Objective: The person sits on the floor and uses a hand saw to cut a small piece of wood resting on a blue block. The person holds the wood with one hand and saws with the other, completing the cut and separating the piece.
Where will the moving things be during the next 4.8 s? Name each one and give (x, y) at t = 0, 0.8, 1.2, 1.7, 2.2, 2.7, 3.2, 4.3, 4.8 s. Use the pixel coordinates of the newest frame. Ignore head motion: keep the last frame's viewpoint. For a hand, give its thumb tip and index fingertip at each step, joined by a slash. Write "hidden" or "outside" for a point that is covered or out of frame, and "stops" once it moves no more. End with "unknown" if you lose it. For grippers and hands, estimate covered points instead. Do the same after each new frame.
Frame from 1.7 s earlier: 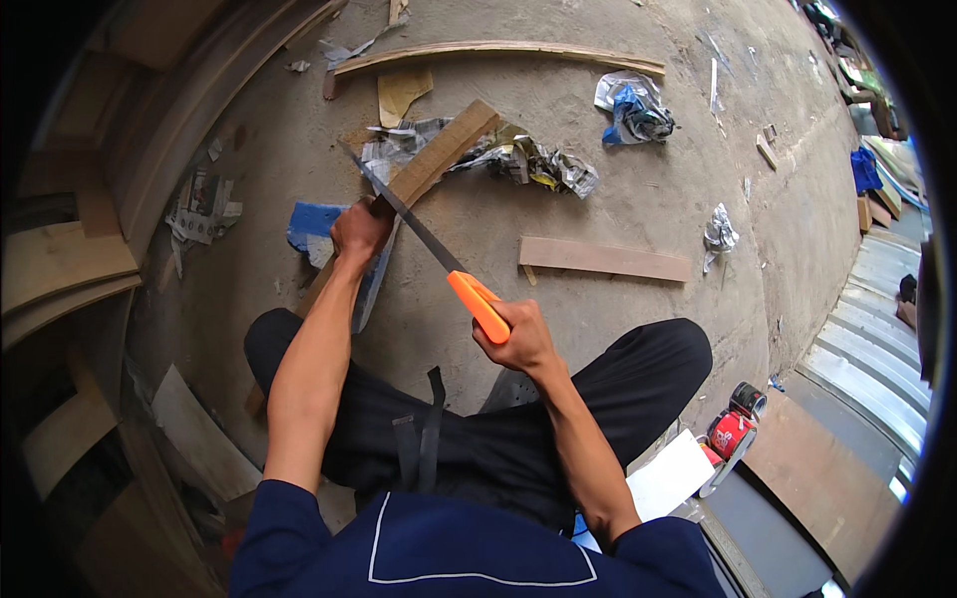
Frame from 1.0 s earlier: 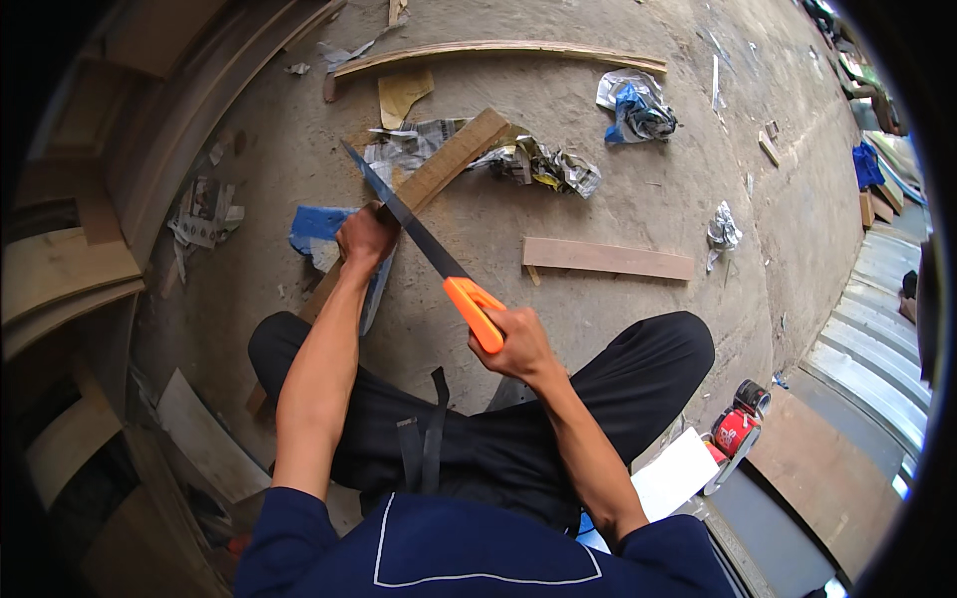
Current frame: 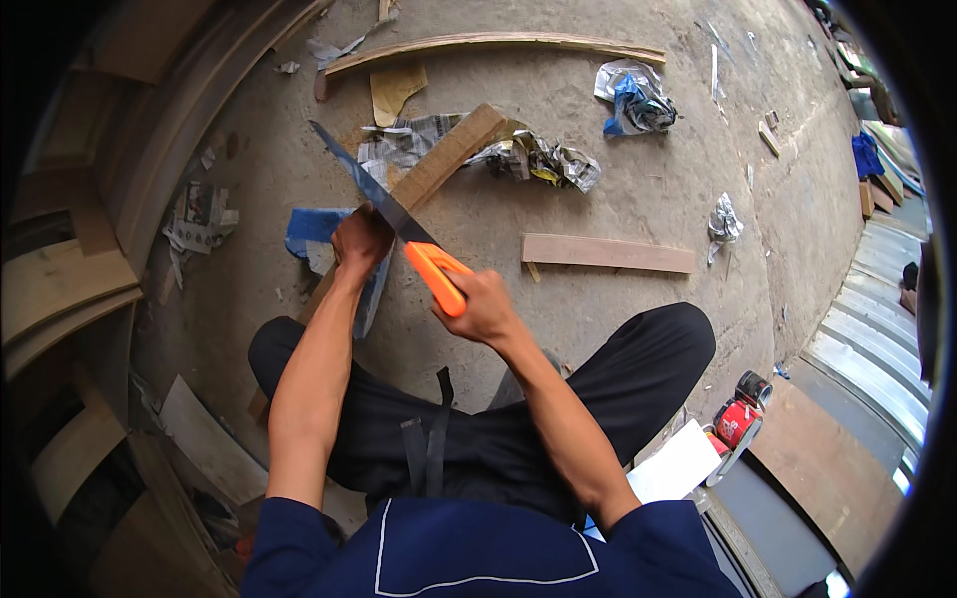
hand saw with orange handle: (398, 220) (422, 247) (435, 266) (406, 233) (385, 206) (411, 242) (426, 255) (445, 256) (429, 247)
right hand: (437, 302)/(448, 293) (461, 333)/(469, 319) (479, 348)/(489, 340) (443, 316)/(450, 303) (425, 294)/(435, 279) (450, 327)/(459, 319) (466, 342)/(470, 324) (497, 338)/(501, 331) (476, 326)/(484, 321)

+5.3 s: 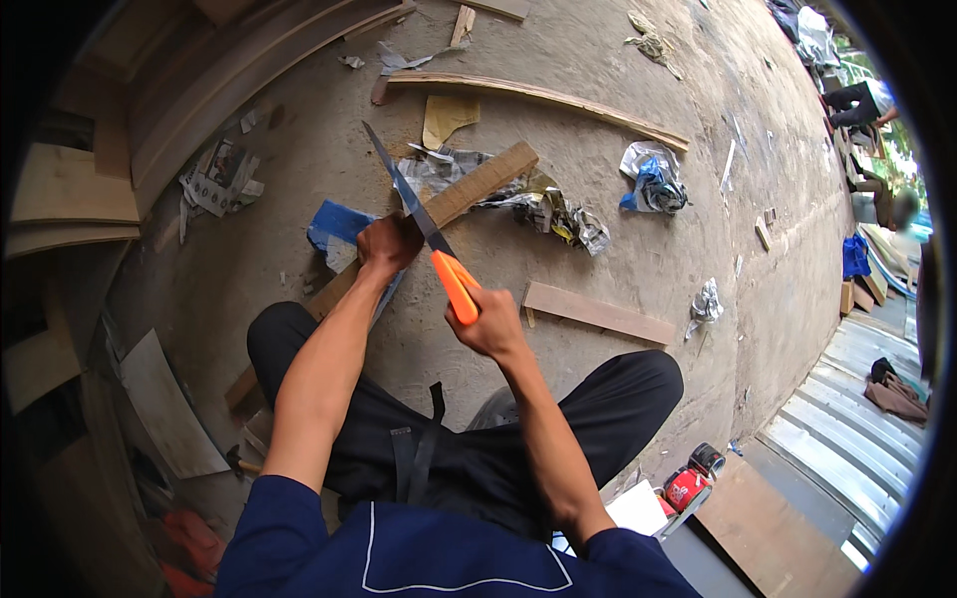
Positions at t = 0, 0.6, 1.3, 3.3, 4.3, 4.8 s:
hand saw with orange handle: (429, 230) (464, 282) (465, 280) (460, 287) (437, 239) (459, 277)
right hand: (451, 309)/(458, 302) (484, 354)/(489, 350) (497, 365)/(502, 360) (472, 359)/(479, 352) (465, 319)/(471, 316) (480, 351)/(484, 347)

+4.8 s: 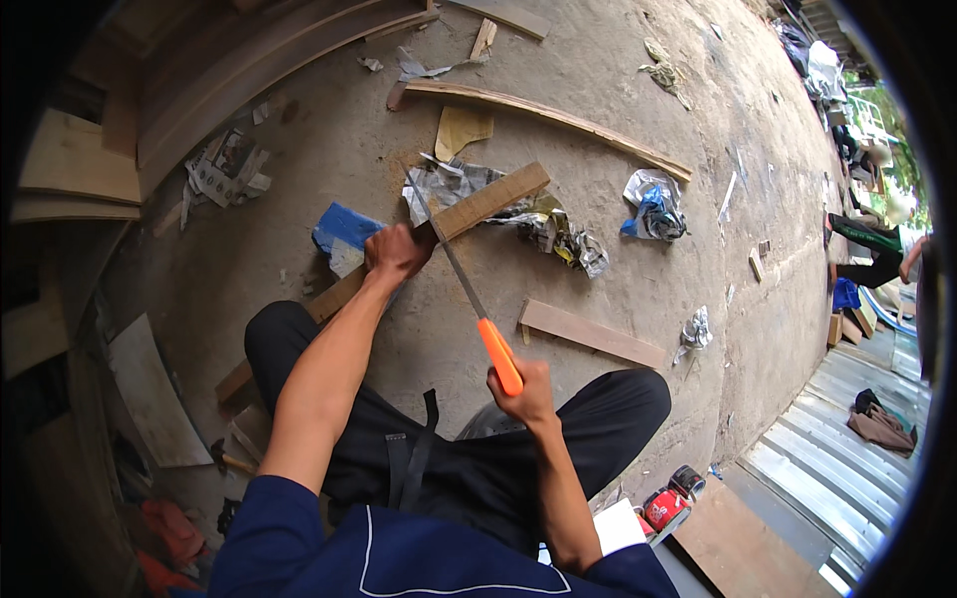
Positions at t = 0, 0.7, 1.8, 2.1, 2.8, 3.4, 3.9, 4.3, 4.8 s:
hand saw with orange handle: (470, 292) (450, 249) (445, 237) (462, 271) (471, 303) (453, 257) (462, 290) (465, 298) (475, 300)
right hand: (483, 366)/(488, 363) (459, 332)/(468, 320) (457, 321)/(467, 315) (472, 346)/(481, 344) (475, 367)/(485, 364) (468, 341)/(475, 338) (463, 364)/(472, 352) (468, 376)/(477, 364) (477, 377)/(485, 366)

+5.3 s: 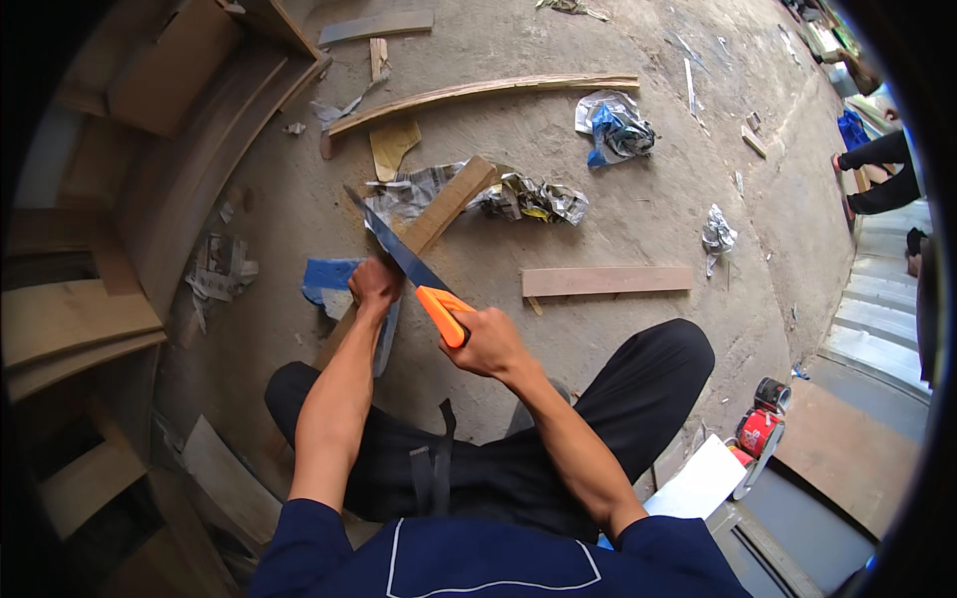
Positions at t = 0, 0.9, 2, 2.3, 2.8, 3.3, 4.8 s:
hand saw with orange handle: (414, 269) (417, 275) (452, 308) (443, 306) (452, 310) (449, 311) (428, 290)
long brown wooden plank: (420, 233) (422, 236) (430, 240) (428, 242) (425, 240) (423, 243) (430, 250)
left hand: (393, 257)/(383, 268) (394, 258)/(388, 257) (413, 260)/(398, 264) (399, 286)/(378, 267) (394, 304)/(373, 284) (394, 308)/(372, 289) (408, 271)/(401, 272)
right hand: (446, 342)/(457, 330) (447, 345)/(456, 339) (480, 372)/(494, 370) (471, 371)/(485, 366) (478, 369)/(495, 367) (476, 371)/(489, 365) (468, 361)/(474, 357)

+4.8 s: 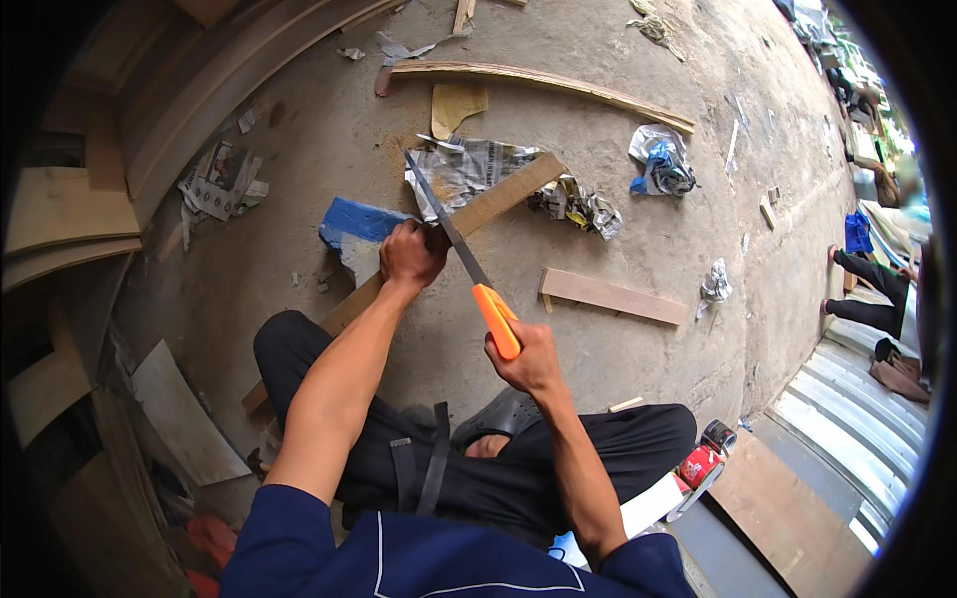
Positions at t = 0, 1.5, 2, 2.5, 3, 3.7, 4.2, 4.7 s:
hand saw with orange handle: (470, 263) (475, 263) (497, 277) (465, 253) (492, 279) (447, 232) (454, 233) (469, 258)
long brown wooden plank: (467, 220) (457, 205) (453, 205) (452, 205) (454, 203) (459, 201) (452, 198) (448, 198)
left hand: (439, 235)/(429, 233) (434, 245)/(418, 226) stops
right hand: (493, 345)/(499, 341) (503, 342)/(508, 339) (534, 344)/(538, 342) (493, 322)/(502, 320) (525, 344)/(534, 344) (477, 303)/(490, 299) (480, 306)/(491, 301) (489, 325)/(500, 318)

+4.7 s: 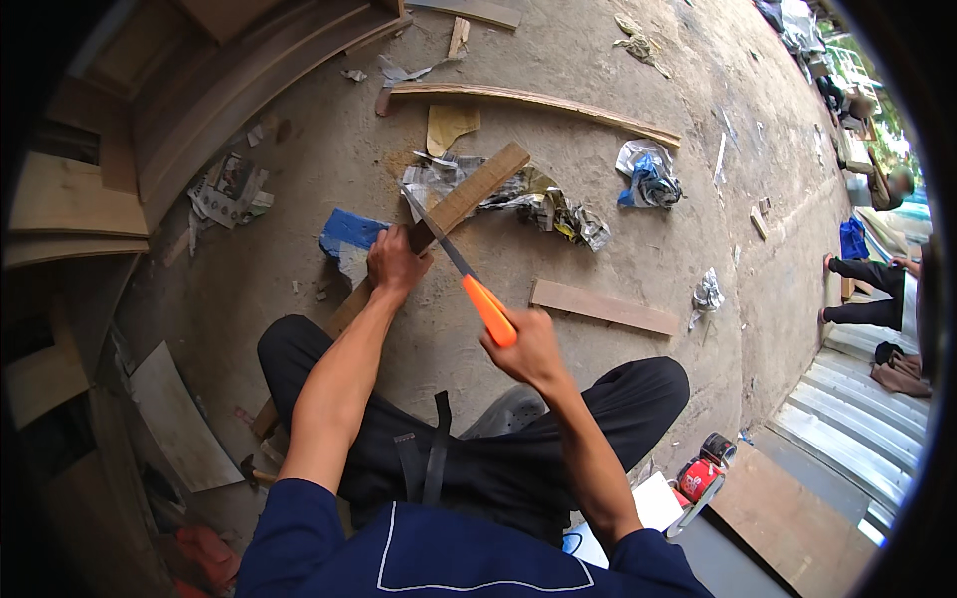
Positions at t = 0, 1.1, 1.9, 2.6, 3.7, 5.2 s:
hand saw with orange handle: (461, 265) (440, 236) (449, 245) (463, 269) (481, 299) (498, 326)
long brown wooden plank: (444, 215) (441, 211) (444, 205) (461, 227) stops
right hand: (479, 328)/(490, 322) (470, 309)/(483, 305) (469, 313)/(480, 308) (479, 338)/(488, 337) (497, 363)/(506, 360) (516, 400)/(521, 397)

